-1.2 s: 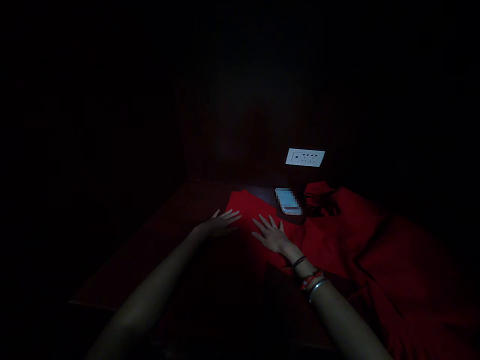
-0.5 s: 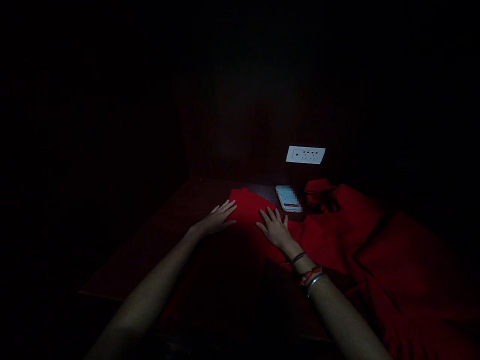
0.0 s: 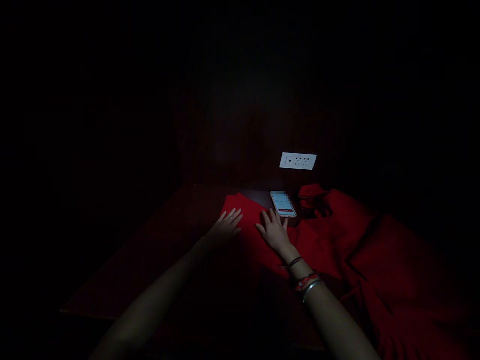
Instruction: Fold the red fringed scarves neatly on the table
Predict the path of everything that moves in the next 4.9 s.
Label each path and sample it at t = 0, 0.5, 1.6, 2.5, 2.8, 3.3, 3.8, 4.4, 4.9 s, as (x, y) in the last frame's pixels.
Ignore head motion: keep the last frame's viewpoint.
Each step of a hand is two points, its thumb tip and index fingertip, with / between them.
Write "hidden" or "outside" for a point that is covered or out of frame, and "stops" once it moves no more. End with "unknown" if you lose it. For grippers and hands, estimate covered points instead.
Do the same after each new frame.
red fringed scarf: (247, 238) (255, 234) (235, 231) (236, 242) (238, 242) (236, 240) (234, 243) (232, 241) (219, 238)
left hand: (241, 228)/(242, 216) (235, 221)/(237, 211) (226, 224)/(221, 213) (228, 243)/(239, 237) (240, 238)/(241, 238) (225, 232)/(228, 236) (215, 234)/(219, 237) (210, 232)/(214, 236) (196, 228)/(201, 229)
right hand: (258, 224)/(264, 212) (280, 213)/(280, 214) (254, 241)/(256, 225) (265, 248)/(257, 241) (262, 247)/(259, 239) (269, 245)/(267, 245) (279, 251)/(273, 247) (297, 251)/(291, 242) (303, 260)/(297, 255)

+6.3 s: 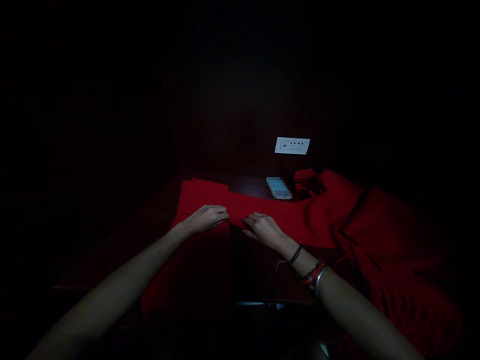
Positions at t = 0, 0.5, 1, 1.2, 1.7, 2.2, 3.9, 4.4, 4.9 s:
red fringed scarf: (217, 228) (218, 229) (219, 218) (221, 220) (236, 222) (235, 221) (252, 228) (249, 220) (320, 225)
left hand: (226, 220)/(227, 221) (222, 221)/(226, 224) (215, 208)/(213, 198) unknown
right hand: (245, 231)/(244, 224) (248, 229)/(248, 230) (243, 220)/(241, 217) (229, 219)/(230, 203) (243, 210)/(247, 196) (244, 209)/(247, 198) (271, 182)/(269, 192) (271, 205)/(280, 202) (368, 139)/(390, 133)

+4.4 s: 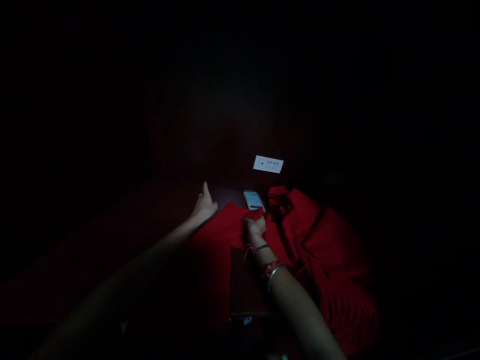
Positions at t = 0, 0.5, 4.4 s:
red fringed scarf: (223, 232) (285, 240) (235, 203)
left hand: (216, 204)/(204, 183) (228, 211)/(229, 203) (166, 148)/(153, 139)
right hand: (245, 218)/(254, 216) (322, 171)/(336, 169) unknown

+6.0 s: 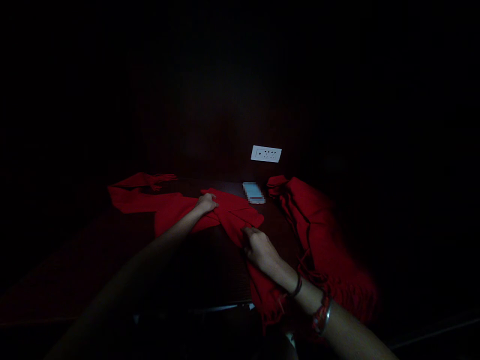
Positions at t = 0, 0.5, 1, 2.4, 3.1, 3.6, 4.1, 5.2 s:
red fringed scarf: (221, 212) (221, 218) (220, 218) (219, 220) (222, 222) (225, 222) (219, 218) (215, 218)
left hand: (220, 204)/(216, 196) (218, 213)/(214, 203) (217, 213)/(215, 201) (214, 241)/(211, 208) (220, 224)/(219, 220) (223, 218)/(226, 217) (215, 220)/(214, 218) (227, 233)/(236, 233)
right hand: (245, 251)/(237, 234) (250, 281)/(242, 251) (250, 224)/(250, 218) (261, 220)/(255, 216) (260, 240)/(254, 226) (260, 213)/(261, 209) (250, 210)/(254, 205) (244, 243)/(239, 239)

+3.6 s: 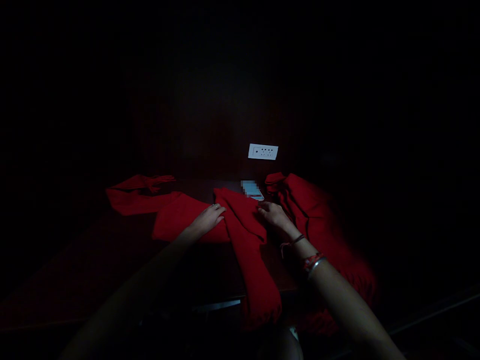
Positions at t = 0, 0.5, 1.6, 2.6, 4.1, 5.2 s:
red fringed scarf: (225, 220) (219, 216) (215, 216) (213, 221) (216, 226) (218, 225)
left hand: (222, 215)/(226, 215) (215, 218)/(214, 216) (228, 230)/(236, 230) (230, 234)/(227, 233) (232, 255)/(241, 258) (216, 218)/(212, 208)
right hand: (259, 209)/(260, 205) (249, 207)/(253, 202) (244, 239)/(240, 235) unknown

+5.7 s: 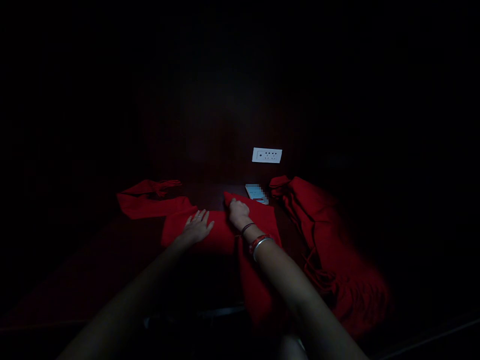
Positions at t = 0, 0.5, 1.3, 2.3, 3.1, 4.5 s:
red fringed scarf: (219, 228) (210, 237) (211, 238) (207, 235) (205, 234) (210, 243)
left hand: (212, 223)/(208, 214) (165, 231)/(165, 225) (200, 238)/(203, 224) (231, 235)/(228, 220) (243, 238)/(243, 228) (233, 235)/(219, 217)

